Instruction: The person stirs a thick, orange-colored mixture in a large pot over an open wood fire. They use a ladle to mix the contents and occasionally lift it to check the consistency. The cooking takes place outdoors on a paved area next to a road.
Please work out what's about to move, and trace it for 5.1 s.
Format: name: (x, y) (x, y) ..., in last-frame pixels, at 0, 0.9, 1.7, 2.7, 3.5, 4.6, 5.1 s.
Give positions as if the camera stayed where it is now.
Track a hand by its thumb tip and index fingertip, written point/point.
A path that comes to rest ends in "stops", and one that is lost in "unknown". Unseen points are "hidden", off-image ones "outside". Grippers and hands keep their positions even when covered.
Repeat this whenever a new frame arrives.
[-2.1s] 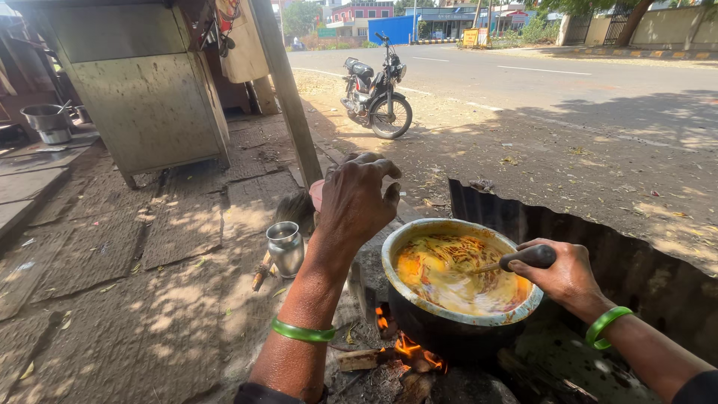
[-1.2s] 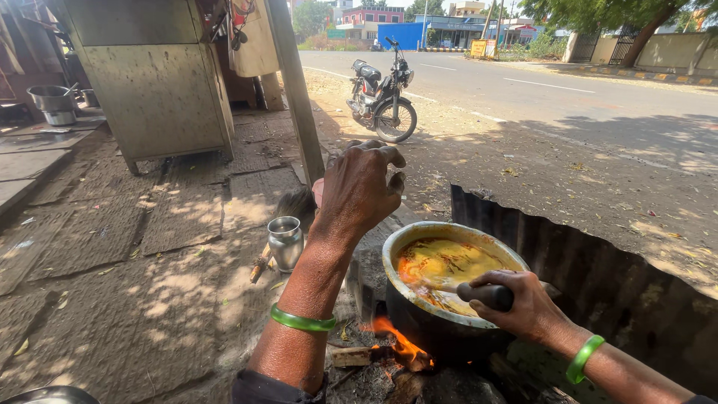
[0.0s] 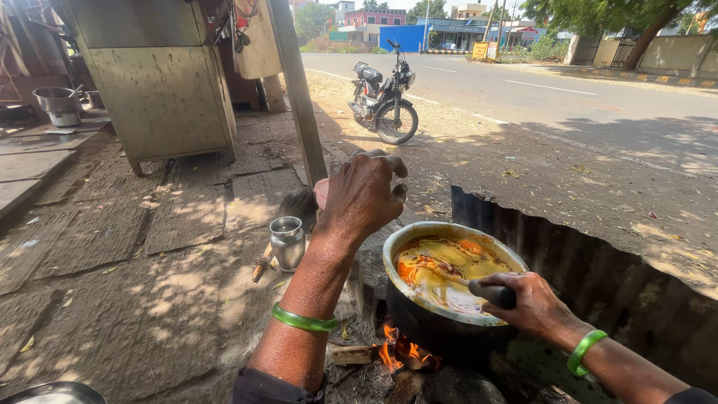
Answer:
ladle with black handle: (477, 287) (475, 292) (524, 280) (518, 282) (489, 279) (501, 280) (506, 295)
left hand: (396, 194)/(401, 175) (413, 207)/(418, 174) (411, 214)/(411, 184) (412, 220)/(417, 192) (415, 226)/(422, 201) (441, 248)/(449, 229) (434, 241)/(445, 220)
right hand: (482, 310)/(476, 279) (487, 302)/(492, 275) (519, 264)/(528, 264) (513, 292)/(512, 278) (501, 298)/(494, 276) (512, 298)/(503, 276) (505, 304)/(509, 284)

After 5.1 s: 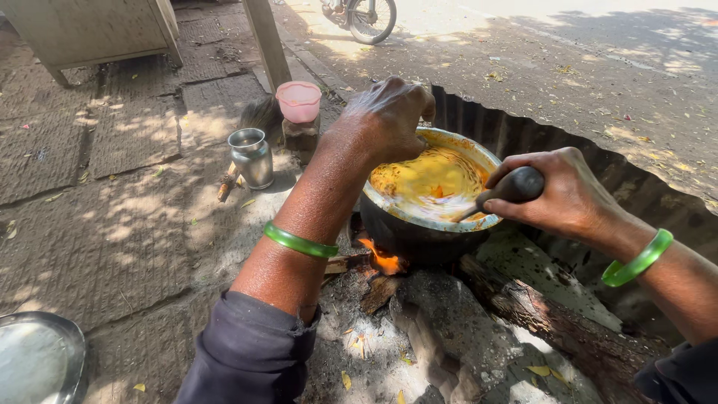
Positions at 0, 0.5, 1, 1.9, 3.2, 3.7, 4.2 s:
ladle with black handle: (488, 201) (460, 193) (505, 192) (502, 190) (482, 198) (478, 179) (491, 194)
left hand: (412, 143)/(425, 118) (422, 161)/(434, 140) (423, 158)/(433, 135) (421, 165)/(433, 147) (419, 176)/(431, 152) (416, 179)/(429, 157) (413, 175)/(427, 156)
right hand: (486, 210)/(492, 189) (471, 217)/(465, 189) (501, 202)/(505, 186) (504, 198)/(503, 184) (489, 199)/(490, 180) (488, 200)/(486, 176) (494, 195)/(498, 177)

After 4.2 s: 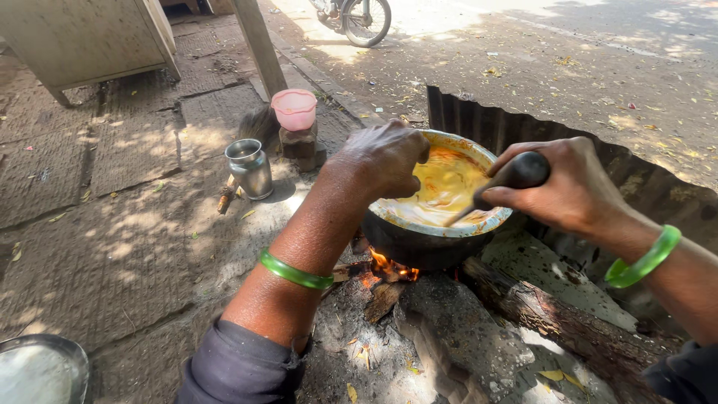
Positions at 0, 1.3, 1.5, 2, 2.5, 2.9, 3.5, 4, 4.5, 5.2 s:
ladle with black handle: (485, 198) (442, 202) (454, 188) (515, 187) (461, 188) (510, 180) (460, 187) (520, 179) (449, 200) (491, 198)
left hand: (402, 182)/(416, 161) (407, 188)/(418, 166) (402, 187)/(417, 166) (398, 176)/(411, 156) (396, 182)/(410, 158) (396, 175)/(408, 161) (392, 184)/(406, 160) (395, 171)/(409, 142) (393, 180)/(407, 154) (390, 179)/(407, 153)
right hand: (488, 199)/(491, 180) (456, 216)/(455, 189) (468, 208)/(467, 185) (530, 186)/(531, 165) (475, 203)/(477, 180) (526, 185)/(526, 164) (475, 201)/(478, 175) (541, 176)/(546, 157) (464, 219)/(461, 190) (494, 200)/(504, 186)

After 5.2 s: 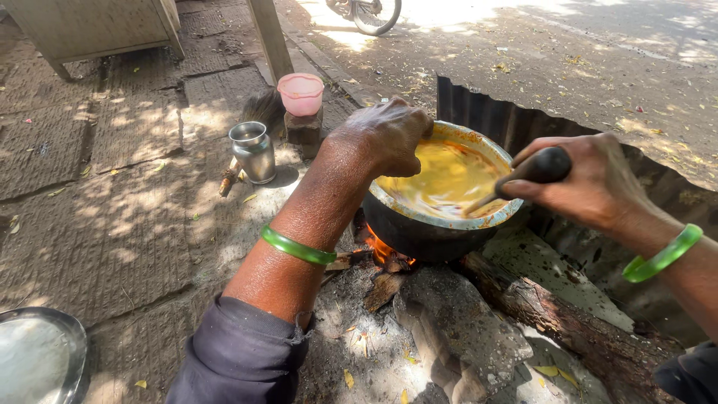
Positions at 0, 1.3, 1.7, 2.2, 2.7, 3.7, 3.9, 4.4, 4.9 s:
ladle with black handle: (505, 189) (465, 189) (507, 172) (480, 190) (501, 174) (498, 173) (521, 170) (478, 183) (516, 170)
left hand: (405, 164)/(423, 138) (403, 167)/(421, 142) (405, 167)/(424, 142) (400, 158)/(417, 128) (404, 155)/(422, 120) (405, 161)/(425, 129) (404, 160)/(425, 134) (406, 158)/(421, 126) (405, 166)/(424, 140)
right hand: (508, 191)/(519, 177) (479, 199)/(481, 171) (524, 182)/(526, 161) (492, 195)/(494, 173) (517, 183)/(522, 162) (514, 186)/(515, 164) (539, 176)/(542, 152) (501, 183)/(505, 167) (531, 173)/(535, 158)

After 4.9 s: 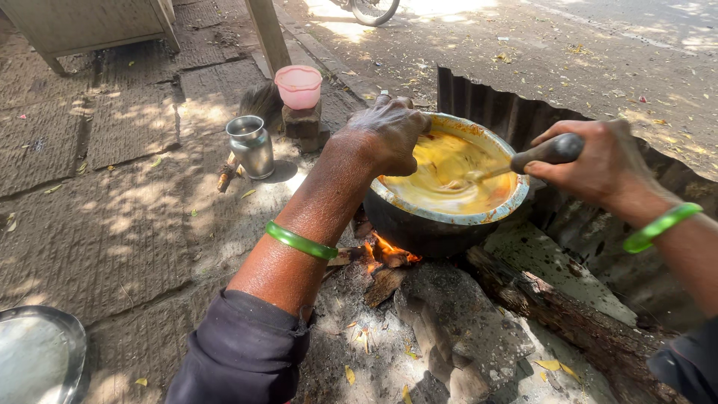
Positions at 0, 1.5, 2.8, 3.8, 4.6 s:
ladle with black handle: (518, 164) (507, 177) (479, 177) (485, 177) (525, 170)
right hand: (533, 167)/(538, 151) (528, 161)/(531, 149) (502, 177)/(505, 160) (504, 176)/(508, 157) (539, 169)/(551, 153)

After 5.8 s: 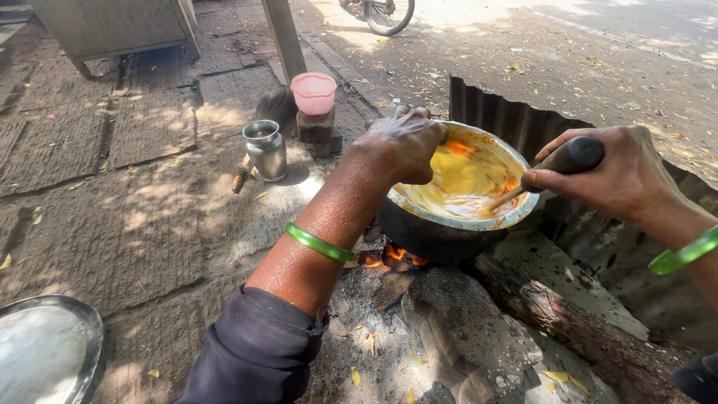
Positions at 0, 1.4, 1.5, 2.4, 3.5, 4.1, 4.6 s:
ladle with black handle: (532, 181) (494, 192) (480, 193) (506, 192) (526, 185) (502, 184) (525, 186)
left hand: (418, 168)/(438, 142) (415, 168)/(432, 143) (416, 170)/(430, 143) (409, 166)/(421, 145) (406, 173)/(427, 146) stops
right hand: (530, 182)/(544, 169) (514, 203)/(512, 173) (499, 210)/(496, 179) (520, 189)/(523, 175) (532, 180)/(540, 170) (510, 203)/(506, 180) (536, 184)/(538, 173)

